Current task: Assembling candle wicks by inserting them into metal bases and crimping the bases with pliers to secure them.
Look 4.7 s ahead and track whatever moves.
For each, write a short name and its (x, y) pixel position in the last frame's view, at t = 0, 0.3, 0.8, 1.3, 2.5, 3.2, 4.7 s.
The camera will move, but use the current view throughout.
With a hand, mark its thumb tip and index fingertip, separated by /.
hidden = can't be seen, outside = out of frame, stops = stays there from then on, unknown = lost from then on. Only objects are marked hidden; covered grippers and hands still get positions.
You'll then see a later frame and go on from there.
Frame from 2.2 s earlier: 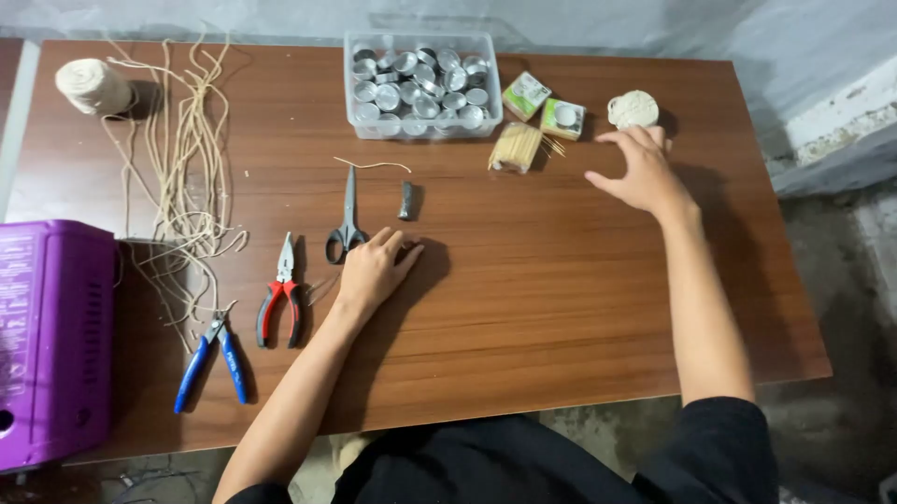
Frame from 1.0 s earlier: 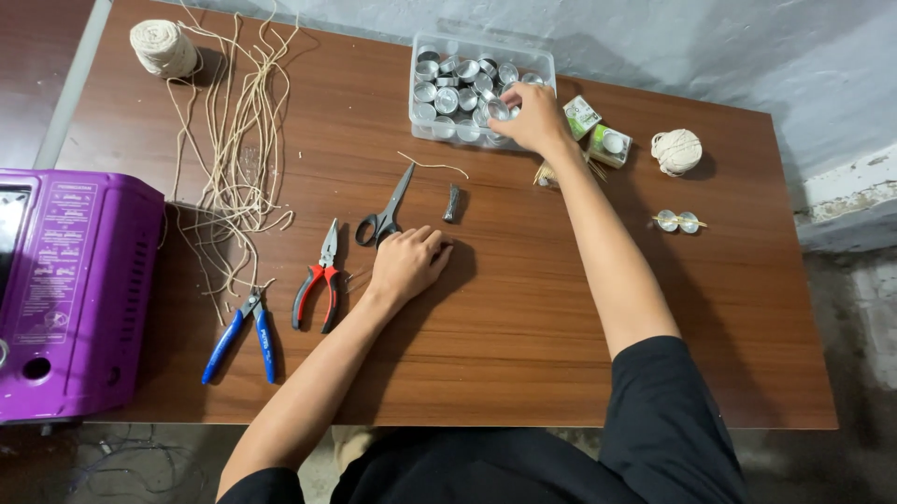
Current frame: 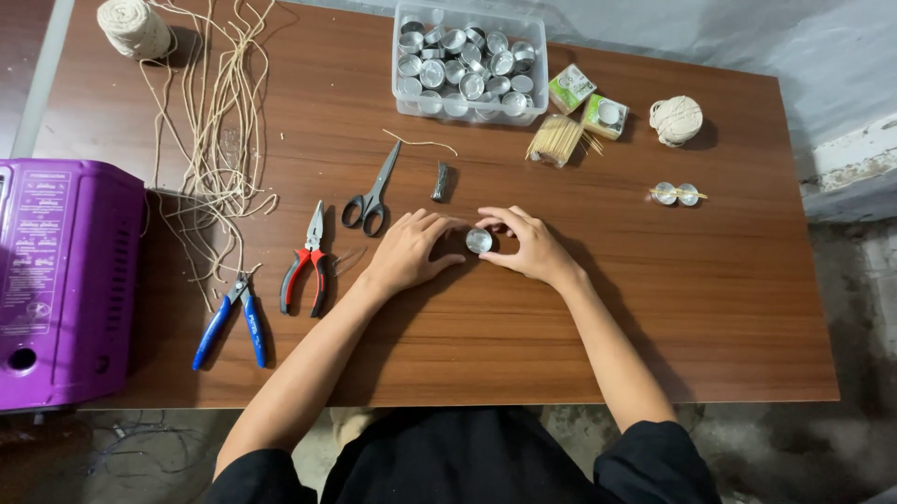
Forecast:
dark grey bundle of thin wire: (443, 182) (443, 182) (443, 182) (443, 182) (449, 182) (435, 193) (436, 204)
left hand: (461, 261)/(461, 225) (462, 260)/(457, 230) (460, 256)/(451, 231) (463, 260)/(449, 237) (440, 189)/(441, 181) (445, 199)/(441, 180) (456, 206)/(452, 192)
right hand: (482, 257)/(478, 210) (476, 258)/(472, 226) (467, 259)/(462, 246) (469, 260)/(470, 244) (498, 213)/(503, 209) (456, 206)/(454, 199) (489, 195)/(488, 191)

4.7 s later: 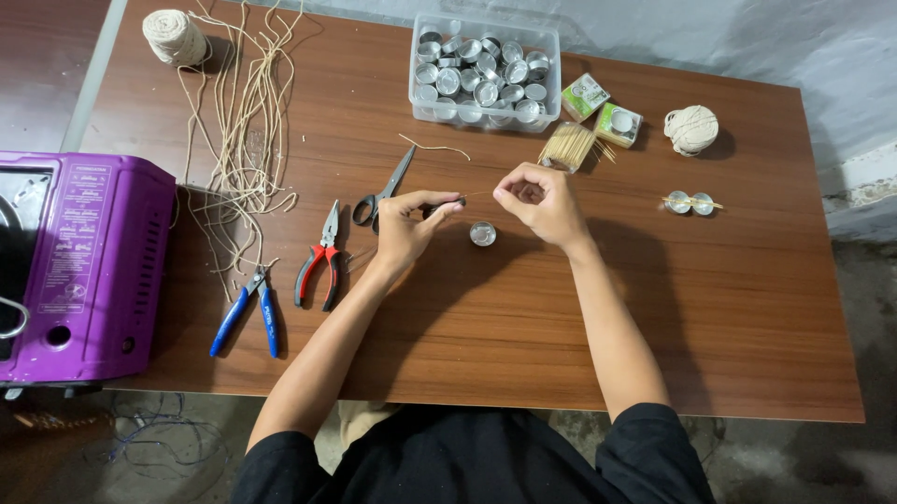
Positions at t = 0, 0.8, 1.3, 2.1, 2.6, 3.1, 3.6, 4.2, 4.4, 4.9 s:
dark grey bundle of thin wire: (446, 203) (439, 198) (414, 189) (413, 210) (413, 210) (413, 210) (413, 210) (413, 210) (417, 208) (414, 200)
blue-handled wire cutters: (252, 302) (252, 302) (252, 302) (252, 302) (252, 302) (250, 303) (359, 256) (497, 247) (497, 243) (468, 236)
left hand: (465, 206)/(461, 191) (452, 197)/(450, 185) (428, 189)/(421, 177) (363, 192)/(358, 173) (328, 273)/(290, 243) (246, 311)/(224, 305) (367, 254)/(350, 241) (433, 223)/(416, 184) (423, 200)/(418, 200) (425, 199)/(427, 183)
right hand: (497, 195)/(497, 191) (491, 192)/(492, 184) (501, 199)/(501, 176) (503, 204)/(501, 187) (499, 212)/(498, 195) (498, 215)/(495, 199) (419, 292)/(395, 243) (514, 234)/(481, 227) (511, 232)/(483, 228) (472, 233)/(458, 230)

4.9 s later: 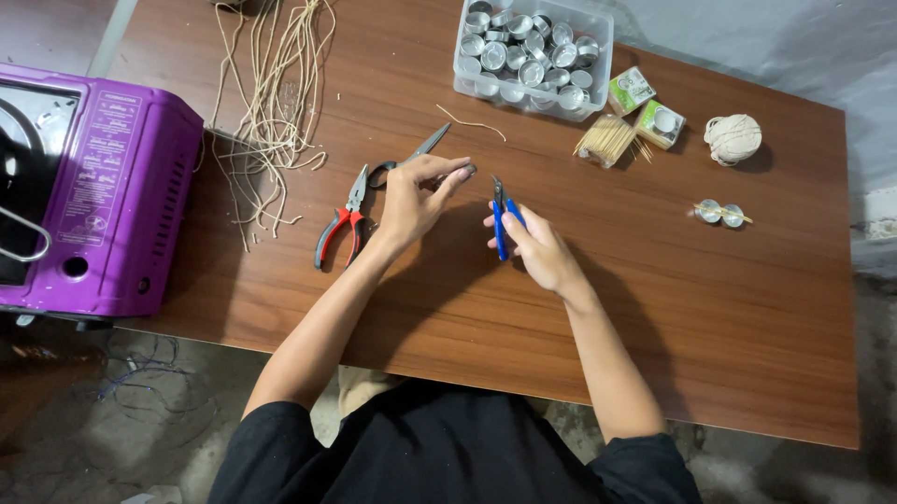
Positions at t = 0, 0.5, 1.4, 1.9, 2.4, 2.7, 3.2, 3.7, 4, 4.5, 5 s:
dark grey bundle of thin wire: (457, 172) (472, 186) (475, 189) (479, 189) (483, 188) (480, 187) (451, 164) (445, 163) (434, 191) (443, 193) (443, 193)
blue-handled wire cutters: (505, 216) (502, 212) (506, 212) (510, 212) (515, 209) (518, 209) (562, 197) (564, 200) (573, 199) (538, 219) (498, 236)
left hand: (464, 173)/(469, 156) (479, 188)/(485, 173) (481, 191)/(487, 179) (482, 192)/(488, 181) (484, 192)/(492, 182) (482, 191)/(489, 183) (457, 168)/(453, 152) (451, 167)/(438, 141) (451, 195)/(439, 157) (478, 194)/(454, 163) (511, 255)/(501, 209)
right hand: (507, 214)/(490, 209) (500, 216)/(491, 228) (501, 219)/(498, 223) (503, 218)/(501, 235) (507, 217)/(500, 237) (511, 215)/(500, 229) (553, 202)/(557, 195) (555, 203)/(565, 193) (562, 203)/(577, 193) (535, 215)/(529, 191) (512, 234)/(507, 194)

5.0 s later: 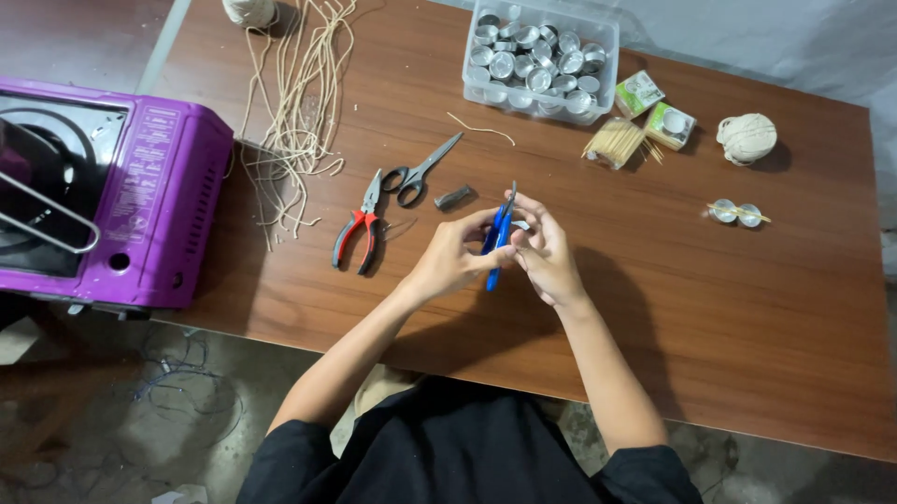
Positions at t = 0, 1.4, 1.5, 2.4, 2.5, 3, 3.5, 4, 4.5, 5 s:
blue-handled wire cutters: (500, 231) (259, 245) stops
few wooden toothpicks: hidden hidden hidden hidden hidden (562, 160) (539, 172) (543, 179) (539, 178) (508, 160)
left hand: (515, 252)/(506, 209) (287, 248)/(233, 235) (292, 242)/(228, 222) (458, 186)/(455, 174) (458, 189)/(455, 177) (491, 188)/(490, 176) (539, 186)/(542, 164) (536, 192)/(533, 177) (535, 190)/(536, 180) (513, 174)/(509, 158)
right hand: (517, 232)/(513, 194) (556, 198)/(563, 199) (559, 200)/(566, 201) (587, 151)/(586, 150) (583, 149)/(588, 152) (567, 152)/(564, 150) (542, 174)/(541, 169) (542, 182)/(546, 171) (545, 187)/(550, 169) (553, 208)/(559, 202)

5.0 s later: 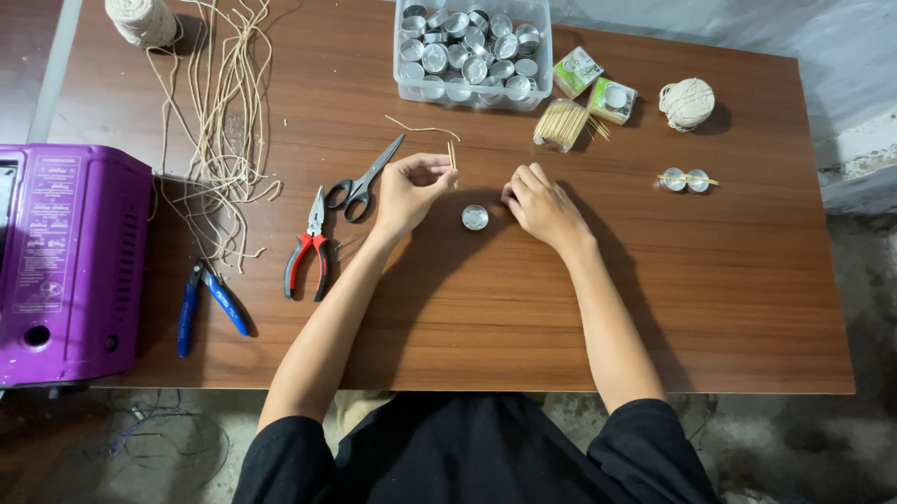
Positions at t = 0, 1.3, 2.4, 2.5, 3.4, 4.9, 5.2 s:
few wooden toothpicks: (453, 161) (484, 184) (486, 187) stops
left hand: (459, 175)/(453, 159) (483, 195)/(485, 180) (488, 198)/(488, 177) (487, 198)/(487, 177) (487, 202)/(486, 179) (479, 206)/(488, 192) (478, 206)/(490, 195)
right hand: (507, 202)/(512, 195) (496, 190)/(491, 187) (502, 188)/(499, 182) (504, 190)/(497, 179) (497, 193)/(495, 185) stops

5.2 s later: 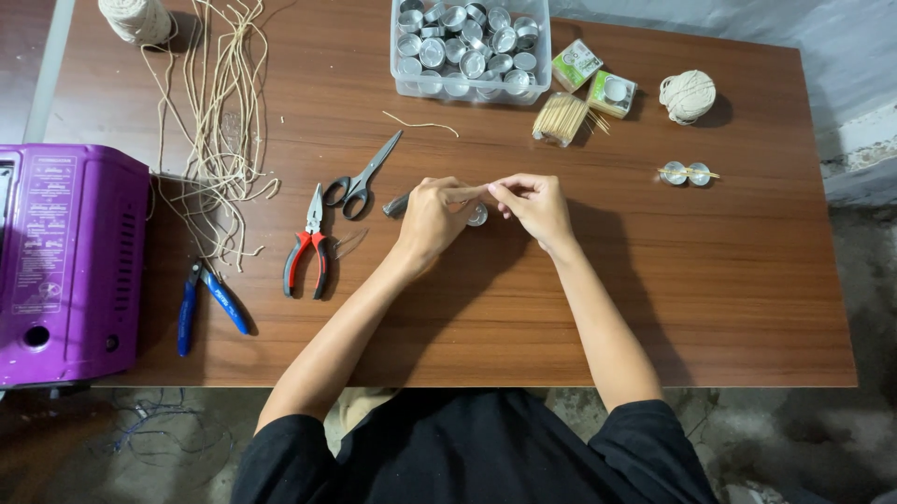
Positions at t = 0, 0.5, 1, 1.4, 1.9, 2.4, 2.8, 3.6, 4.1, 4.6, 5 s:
left hand: (477, 202)/(489, 191) (483, 198)/(483, 191) (490, 196)/(486, 187) (489, 195)/(492, 184) (479, 195)/(487, 185) (487, 197)/(493, 185) (488, 198)/(494, 188) (487, 200)/(460, 184) (486, 199)/(451, 183) stops

